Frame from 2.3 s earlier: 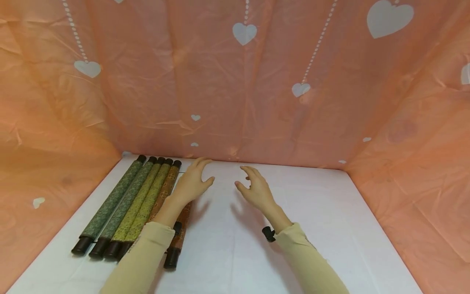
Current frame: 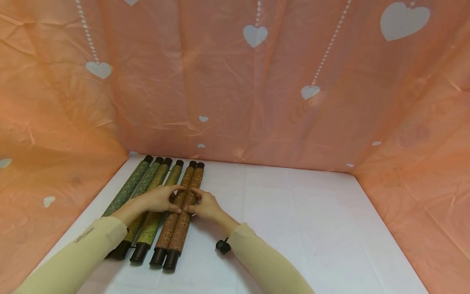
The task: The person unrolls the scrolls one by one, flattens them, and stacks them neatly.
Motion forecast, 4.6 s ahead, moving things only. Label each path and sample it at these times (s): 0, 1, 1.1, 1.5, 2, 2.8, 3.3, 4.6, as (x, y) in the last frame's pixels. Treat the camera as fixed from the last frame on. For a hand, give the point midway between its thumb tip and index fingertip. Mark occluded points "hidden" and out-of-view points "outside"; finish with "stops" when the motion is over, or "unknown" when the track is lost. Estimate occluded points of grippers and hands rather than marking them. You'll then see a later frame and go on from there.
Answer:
brown patterned scroll: (181, 212) (223, 213) (229, 215) (248, 223) (252, 231) stops
left hand: (181, 200) (218, 199) (224, 200) (242, 207) (248, 215) (246, 217) (245, 220) (233, 218)
right hand: (185, 198) (226, 194) (232, 195) (250, 202) (254, 210) (256, 213) (257, 214) (266, 211)

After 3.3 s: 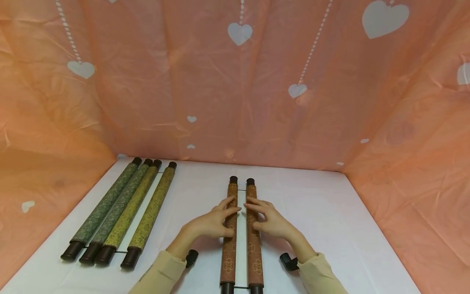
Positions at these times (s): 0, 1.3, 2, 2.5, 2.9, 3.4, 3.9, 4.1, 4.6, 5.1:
left hand: (234, 221) (222, 219) (218, 217) (216, 214) (213, 212) (208, 212) (203, 211) (199, 211) (193, 212) (190, 219)
right hand: (247, 214) (257, 212) (263, 209) (267, 208) (271, 207) (280, 206) (284, 212) (288, 211) (295, 214) (296, 219)

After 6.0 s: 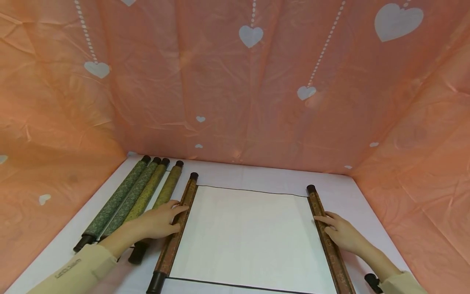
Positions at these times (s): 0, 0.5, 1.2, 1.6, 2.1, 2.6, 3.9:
brown patterned scroll: (251, 234) (251, 234) (251, 233) (254, 222) (253, 209) (252, 206) (250, 205)
left hand: (183, 217) (178, 219) (174, 215) (179, 201) (183, 192) (184, 190) (173, 193)
right hand: (317, 223) (320, 228) (326, 225) (326, 214) (319, 202) (315, 200) (285, 192)

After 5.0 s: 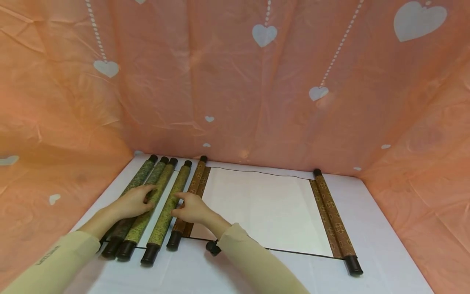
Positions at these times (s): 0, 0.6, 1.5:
yellow-green patterned scroll: (159, 208) (162, 208) (163, 197)
right hand: (168, 203) (160, 206) (159, 197)

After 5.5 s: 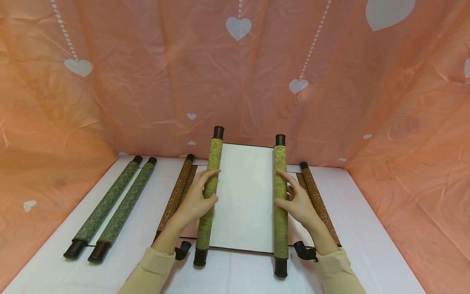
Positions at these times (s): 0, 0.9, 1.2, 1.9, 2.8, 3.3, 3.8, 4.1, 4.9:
left hand: (216, 183) (209, 180) (203, 178) (200, 174) (193, 171) (188, 171) (183, 174) (187, 175) (180, 173)
right hand: (273, 185) (279, 182) (285, 181) (289, 177) (293, 177) (299, 177) (305, 179) (300, 178) (306, 182)

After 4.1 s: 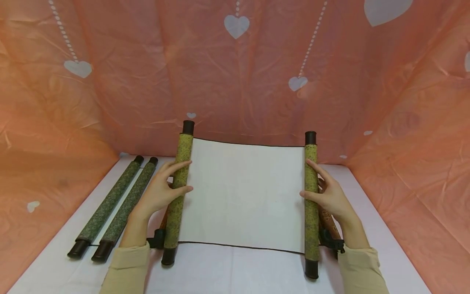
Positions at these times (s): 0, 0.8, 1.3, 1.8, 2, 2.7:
yellow-green patterned scroll: (245, 195) (246, 198) (244, 197) (244, 197) (242, 200) (238, 201)
left hand: (188, 174) (181, 172) (180, 174) (174, 172) (170, 172) (160, 173)
right hand: (300, 176) (307, 179) (306, 178) (311, 177) (315, 178) (315, 177)

